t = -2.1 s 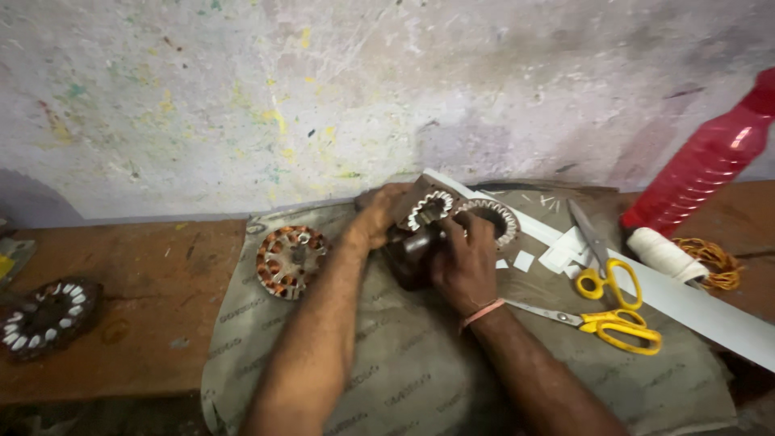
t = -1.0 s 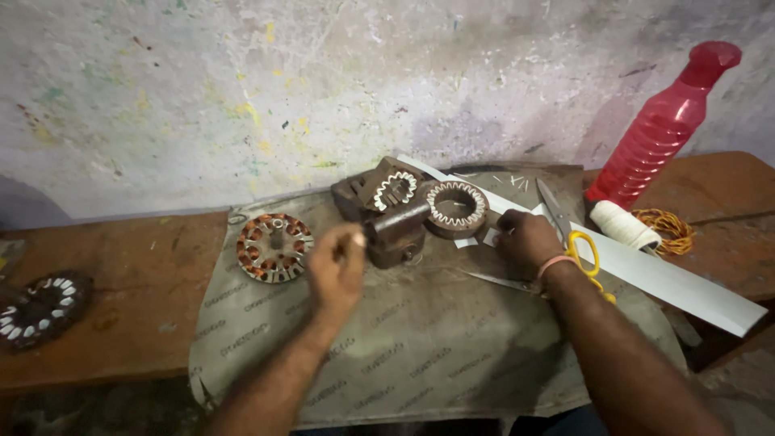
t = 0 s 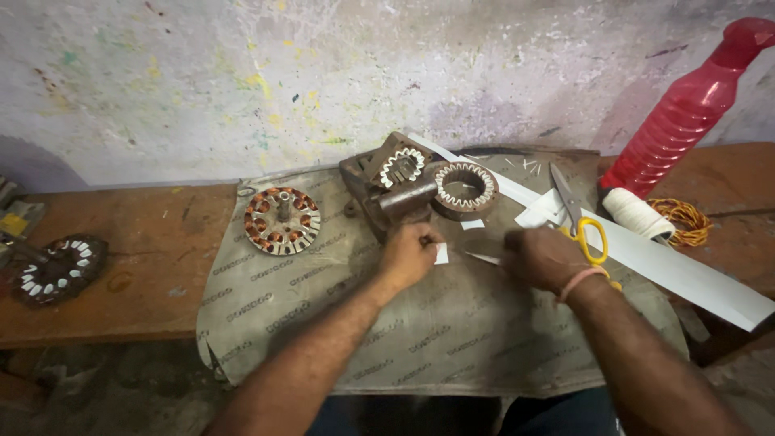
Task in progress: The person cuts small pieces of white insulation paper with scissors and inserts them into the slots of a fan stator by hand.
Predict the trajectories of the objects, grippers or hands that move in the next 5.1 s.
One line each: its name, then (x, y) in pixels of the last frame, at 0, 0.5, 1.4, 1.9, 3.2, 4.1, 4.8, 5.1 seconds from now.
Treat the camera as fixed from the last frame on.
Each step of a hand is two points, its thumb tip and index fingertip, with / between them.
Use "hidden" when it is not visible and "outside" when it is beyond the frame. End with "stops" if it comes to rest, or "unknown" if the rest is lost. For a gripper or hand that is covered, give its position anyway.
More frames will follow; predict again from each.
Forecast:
yellow-handled scissors with shiny blades: (533, 269) (560, 261) (560, 261) (560, 261) (562, 241) (552, 259) (553, 267) (558, 269)
small white insulation paper piece: (441, 253) (466, 254) (464, 253) (464, 254) (469, 255) (469, 249) stops
left hand: (438, 245)/(440, 242) (459, 240)/(463, 224) (457, 243)/(460, 225) (454, 243)/(463, 230) (461, 256)/(462, 241) (460, 256)/(458, 207) (462, 257)/(464, 214) (468, 246)/(461, 202)
right hand: (505, 255)/(509, 240) (492, 238)/(489, 225) (472, 247)/(460, 236) (471, 247)/(463, 242) (526, 237)/(524, 217) (479, 245)/(480, 241) (481, 240)/(486, 237) (487, 234)/(484, 224)

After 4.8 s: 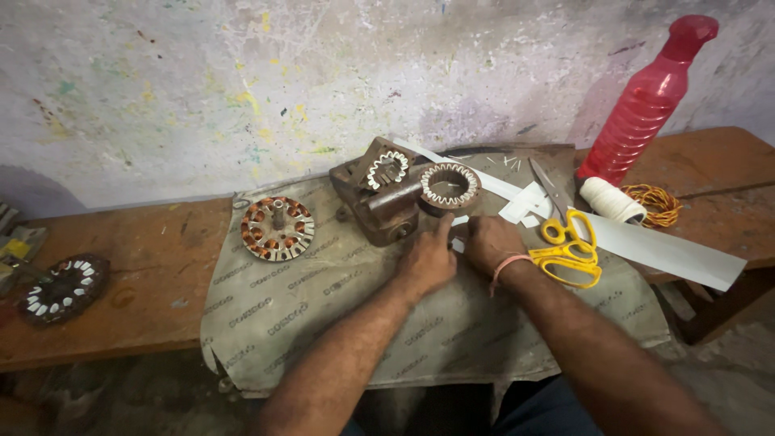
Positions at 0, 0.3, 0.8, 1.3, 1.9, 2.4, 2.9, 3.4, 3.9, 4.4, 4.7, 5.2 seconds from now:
small white insulation paper piece: (458, 246) (459, 243) (453, 241) (452, 242) (455, 243) (460, 235) (424, 210) (380, 178) (380, 178) (380, 178) (381, 180) (400, 204)
left hand: (449, 254)/(448, 213) (454, 243)/(445, 202) (440, 249)/(449, 201) (442, 255)/(448, 215) (442, 243)/(444, 227) (450, 236)/(453, 223) (390, 224)/(379, 222) (374, 227)/(367, 230) (374, 228)/(367, 231) (375, 228)/(368, 230) (375, 230)/(368, 232) (373, 229)/(362, 214)
right hand: (467, 237)/(472, 235) (472, 231)/(468, 222) (469, 249)/(454, 233) (470, 253)/(456, 241) (470, 263)/(457, 251) (469, 239)/(467, 227) (425, 206)/(426, 200) (390, 199)/(385, 187) (385, 201)/(384, 186) (388, 189)/(382, 171) (390, 189)/(382, 170) (399, 185)/(403, 192)

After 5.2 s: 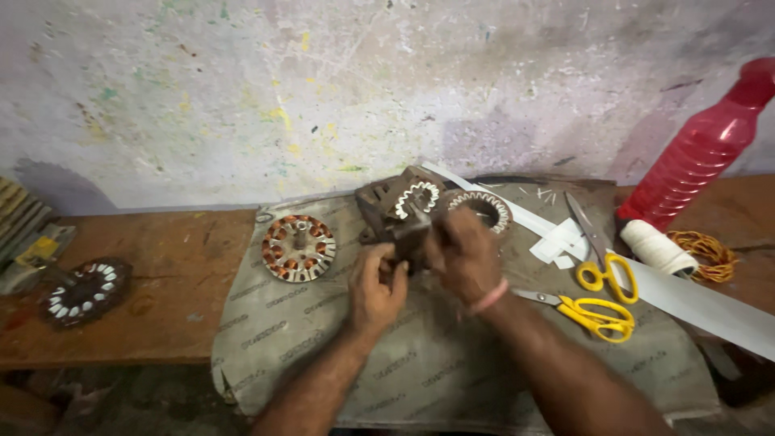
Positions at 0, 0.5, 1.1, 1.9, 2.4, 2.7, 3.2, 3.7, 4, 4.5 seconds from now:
large yellow-handled scissors with dark blades: (599, 249) (591, 242) (574, 237) (498, 266) (497, 264) (496, 264) (497, 264) (499, 265) (560, 234) (575, 227)
small white insulation paper piece: (432, 237) (447, 260) (461, 214) (475, 173) (475, 172) (474, 174) (475, 174) (470, 175) (454, 195) (433, 263)
left hand: (402, 261)/(393, 246) (446, 254)/(446, 256) (457, 213)/(456, 218) (469, 170)/(465, 184) (470, 173)/(465, 185) (469, 175)/(464, 186) (468, 174)/(464, 185) (469, 173)/(465, 185) (452, 199)/(455, 199) (429, 263)/(427, 258)
right hand: (433, 221)/(437, 228) (587, 265)/(601, 254) (583, 269)/(585, 227) (499, 315)/(497, 257) (499, 314)/(498, 257) (499, 315)/(498, 258) (499, 315)/(498, 258) (499, 313)/(497, 259) (549, 256)/(559, 230) (560, 247)/(560, 238)

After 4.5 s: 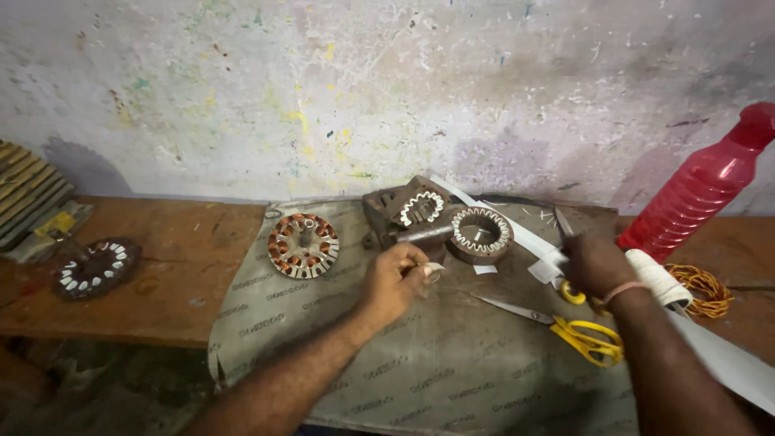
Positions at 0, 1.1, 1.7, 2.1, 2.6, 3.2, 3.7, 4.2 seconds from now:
yellow-handled scissors with shiny blades: (556, 323) (556, 323) (556, 323) (556, 323) (556, 323) (548, 314) (584, 303) (584, 303)
small white insulation paper piece: (432, 269) hidden (412, 214) (426, 245) (443, 282) (456, 298) (487, 291) (489, 290)
left hand: (428, 269)/(427, 264) (412, 268)/(406, 270) (410, 270)/(405, 270) (410, 269)/(405, 270) (420, 273)/(414, 260) (454, 291)/(454, 286) (482, 283)/(482, 278) (482, 285)/(489, 252)
right hand: (556, 266)/(557, 258) (424, 234)/(418, 219) (428, 231)/(417, 218) (422, 230)/(421, 222) (459, 268)/(459, 271) (529, 310)/(532, 304) (520, 291)/(516, 274) (492, 286)/(490, 273)

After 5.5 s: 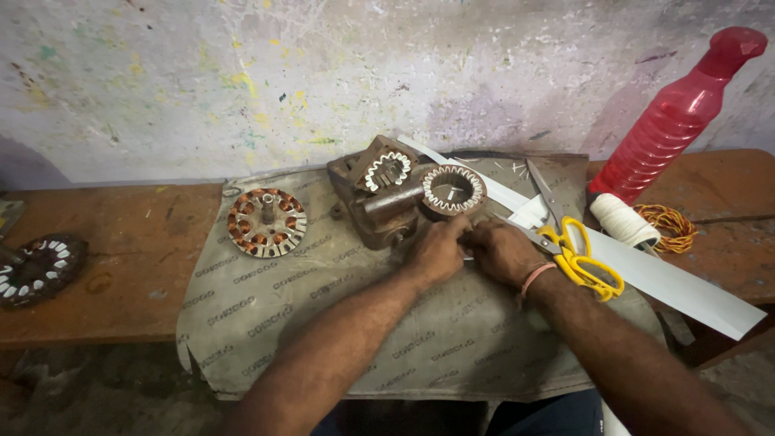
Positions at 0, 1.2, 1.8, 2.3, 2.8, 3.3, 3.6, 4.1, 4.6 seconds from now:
yellow-handled scissors with shiny blades: (562, 253) (553, 237) (552, 260) (553, 258) (556, 263) (559, 274) stops
small white insulation paper piece: (467, 254) (467, 250) (472, 244) (470, 246) (470, 248) (469, 241) stops
left hand: (458, 246)/(466, 226) (458, 250)/(454, 238) (471, 255)/(469, 209) (461, 256)/(461, 212) (463, 256)/(463, 206) (469, 252)/(443, 198) (452, 250)/(443, 194) (452, 250)/(479, 197) (454, 247)/(470, 205)
right hand: (478, 248)/(465, 244) (536, 242)/(533, 230) (512, 238)/(510, 239) (492, 242)/(491, 242) (489, 243)/(490, 240) (488, 246)/(477, 232) (482, 254)/(473, 243) (481, 257)/(481, 242) (496, 272)/(481, 252)

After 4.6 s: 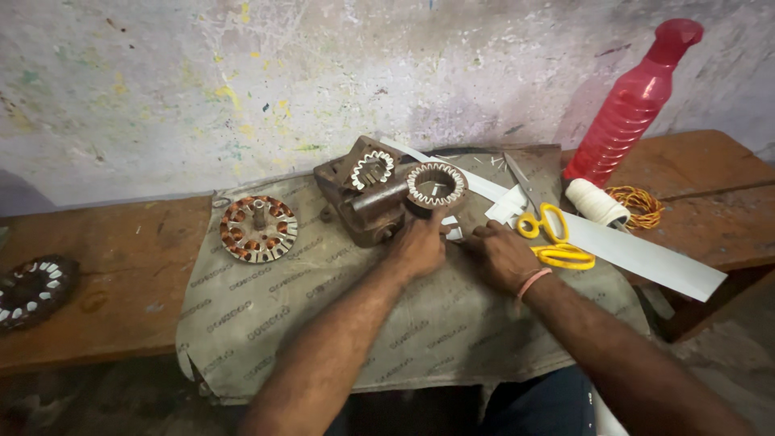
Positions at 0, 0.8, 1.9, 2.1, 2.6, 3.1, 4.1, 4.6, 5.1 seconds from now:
large yellow-handled scissors with dark blades: (534, 203) (532, 201) (455, 229) (456, 227) (453, 227) (452, 228) (450, 230) (472, 212) (529, 190)
small white insulation paper piece: (454, 234) (455, 233) (433, 149) (434, 155) (430, 158) (428, 159) (426, 159) (421, 167) (382, 220)
left hand: (439, 243)/(450, 200) (446, 232)/(459, 206) (434, 152)/(433, 141) (437, 159)/(435, 148) (432, 164)/(430, 155) (431, 165)/(429, 156) (429, 166)/(427, 157) (428, 171)/(420, 169) (394, 223)/(390, 214)
right hand: (481, 263)/(465, 245) (528, 220)/(543, 205) (454, 283)/(448, 222) (450, 283)/(449, 221) (449, 280)/(449, 223) (450, 282)/(448, 222) (449, 281)/(445, 229) (459, 251)/(461, 216) (511, 211)/(529, 199)

